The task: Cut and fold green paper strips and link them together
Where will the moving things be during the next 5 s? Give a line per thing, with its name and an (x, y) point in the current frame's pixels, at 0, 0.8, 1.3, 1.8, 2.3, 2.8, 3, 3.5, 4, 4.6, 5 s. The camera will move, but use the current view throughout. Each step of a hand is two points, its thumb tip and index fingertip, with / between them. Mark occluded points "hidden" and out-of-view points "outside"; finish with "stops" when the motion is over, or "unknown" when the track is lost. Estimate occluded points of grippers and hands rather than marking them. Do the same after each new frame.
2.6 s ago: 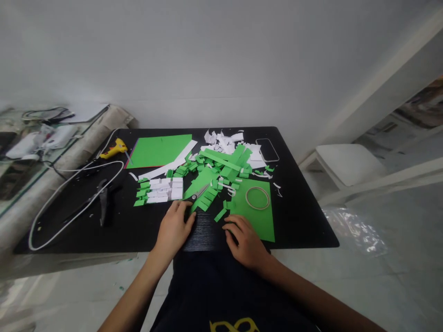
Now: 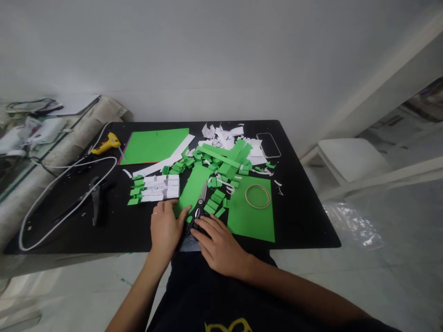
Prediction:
wide green paper strip: (192, 188) (193, 191) (196, 189) (222, 226) (213, 241) (209, 236) (208, 235) (205, 245) (206, 248) (219, 187) (224, 168)
left hand: (186, 204)/(176, 202) (191, 205)/(185, 204) (179, 208)/(170, 198) (207, 220)/(207, 235) (213, 220)/(222, 215) (226, 217)/(221, 217) (230, 219)/(222, 218) (224, 214)/(224, 221) (226, 213)/(225, 218) (231, 154)/(229, 158) (227, 143)/(226, 149)
right hand: (200, 243)/(190, 231) (201, 242)/(189, 232) (198, 240)/(189, 225) (235, 197)/(235, 204) (219, 209)/(221, 215) (232, 201)/(227, 192) (226, 207)/(228, 197) (225, 209)/(225, 202) (225, 210)/(225, 204) (230, 157)/(234, 150) (230, 142)/(232, 138)

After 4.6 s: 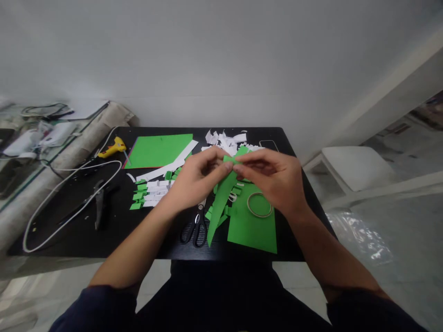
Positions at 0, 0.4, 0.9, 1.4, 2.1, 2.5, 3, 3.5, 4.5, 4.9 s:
wide green paper strip: (221, 197) (223, 183) (225, 188) (225, 190) (223, 196) (223, 193) (229, 190) (227, 192) (225, 130) (242, 181)
left hand: (233, 164)/(231, 167) (230, 153)/(228, 159) (232, 158)/(227, 163) (234, 164)/(227, 168) (238, 163)/(230, 167) (236, 159)/(230, 165) (231, 147)/(228, 162) (238, 155)/(235, 163) (191, 119)/(185, 127) (231, 159)/(224, 164)
right hand: (232, 167)/(236, 161) (233, 153)/(235, 148) (237, 163)/(238, 150) (238, 167)/(241, 155) (239, 167)/(243, 156) (240, 165)/(240, 154) (239, 155)/(243, 156) (237, 153)/(240, 151) (271, 128)/(273, 135) (226, 166)/(228, 151)

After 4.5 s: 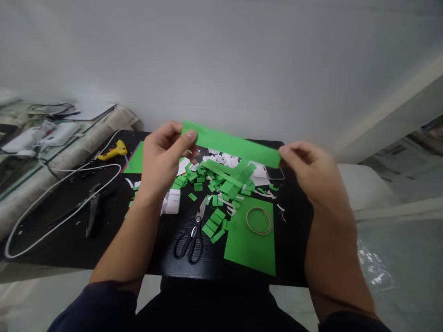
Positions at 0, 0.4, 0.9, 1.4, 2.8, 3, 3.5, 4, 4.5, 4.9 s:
wide green paper strip: (231, 146) (246, 199) (248, 198) (249, 202) (246, 199) (247, 197) (244, 191) (236, 199) (224, 243) (229, 260)
left hand: (199, 133)/(192, 140) (236, 175)/(228, 179) (240, 175)/(231, 181) (241, 180)/(240, 173) (233, 172)/(229, 179) (232, 171)/(228, 178) (228, 167)/(224, 174) (213, 165)/(209, 172) (201, 228)/(198, 234) (225, 249)/(226, 249)
right hand: (278, 147)/(279, 153) (231, 184)/(234, 167) (239, 174)/(242, 166) (241, 172)/(242, 173) (238, 173)/(240, 174) (244, 167)/(245, 172) (237, 171)/(238, 178) (235, 198)/(235, 204) (241, 239)/(244, 246) (238, 255)/(244, 263)

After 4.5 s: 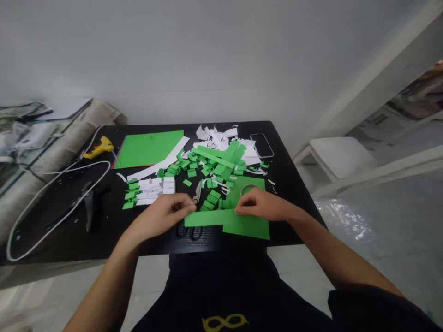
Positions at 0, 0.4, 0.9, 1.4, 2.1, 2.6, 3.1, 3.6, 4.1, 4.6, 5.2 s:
wide green paper strip: (219, 218) (226, 232) (231, 230) (227, 232) (223, 230) (225, 230) (226, 234) (227, 238) (227, 234) (223, 233) (227, 234)
small green paper sheet: (246, 207) (246, 207) (246, 207) (246, 207) (246, 207) (246, 207) (246, 207) (247, 217) (248, 214) stops
left hand: (196, 208)/(194, 214) (221, 223)/(222, 224) (223, 228)/(226, 229) (212, 240)/(218, 227) (211, 245)/(220, 232) (214, 247)/(220, 233) (220, 247)/(221, 230) (214, 241)/(220, 234) (214, 237)/(220, 231) (216, 235)/(223, 232) (217, 245)/(227, 239)
right hand: (234, 212)/(238, 218) (233, 227)/(239, 233) (239, 224)/(239, 226) (244, 226)/(232, 227) (236, 243)/(221, 237) (238, 241)/(227, 231) (238, 242)/(234, 231) (242, 239)/(236, 236) (243, 228)/(237, 227) (233, 244)/(224, 242) (258, 239)/(251, 237)

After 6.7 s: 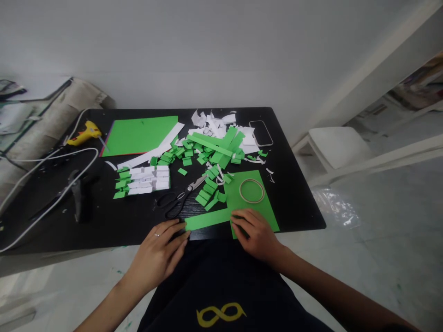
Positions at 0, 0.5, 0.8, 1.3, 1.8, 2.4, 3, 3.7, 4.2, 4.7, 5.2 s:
wide green paper strip: (220, 217) (216, 216) (216, 217) (221, 216) (222, 216) (222, 215) (220, 216) (216, 217) (208, 221) stops
left hand: (184, 241)/(191, 235) (206, 226)/(206, 230) (208, 222)/(206, 228) (208, 223)/(205, 229) (209, 223)/(206, 229) (212, 222)/(210, 228) (204, 222)/(201, 227) (172, 225)/(164, 234) (187, 222)/(191, 220) (195, 228)/(198, 218) (194, 229)/(197, 223)
right hand: (234, 223)/(228, 222) (218, 222)/(219, 226) (220, 219)/(221, 225) (237, 216)/(238, 220) (251, 212)/(252, 217) (233, 217)/(231, 219) (231, 215)/(231, 219) (232, 216)/(231, 220) (221, 225)/(210, 218) (223, 223)/(209, 216) (223, 222)/(210, 218)

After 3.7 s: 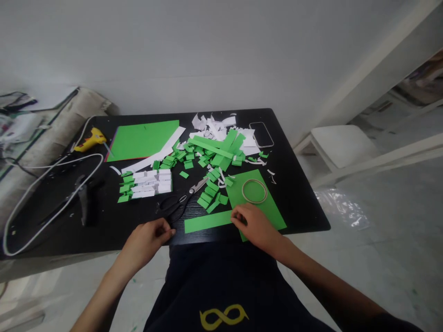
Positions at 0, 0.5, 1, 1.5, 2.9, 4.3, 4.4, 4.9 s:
wide green paper strip: (218, 219) (209, 224) (208, 223) (208, 225) (207, 226) (209, 227) (208, 225) (208, 223)
left hand: (174, 229)/(167, 238) (189, 225)/(193, 223) (197, 231)/(200, 221) (197, 232)/(199, 226) (196, 231)/(203, 221) (197, 221)/(196, 204) (202, 228)/(202, 205) (214, 235)/(217, 220)
right hand: (234, 218)/(233, 222) (223, 228)/(212, 221) (225, 226)/(210, 219) (224, 224)/(211, 221) (221, 227)/(211, 220) (217, 233)/(215, 221) (215, 234)/(215, 221) (214, 236)/(217, 221)

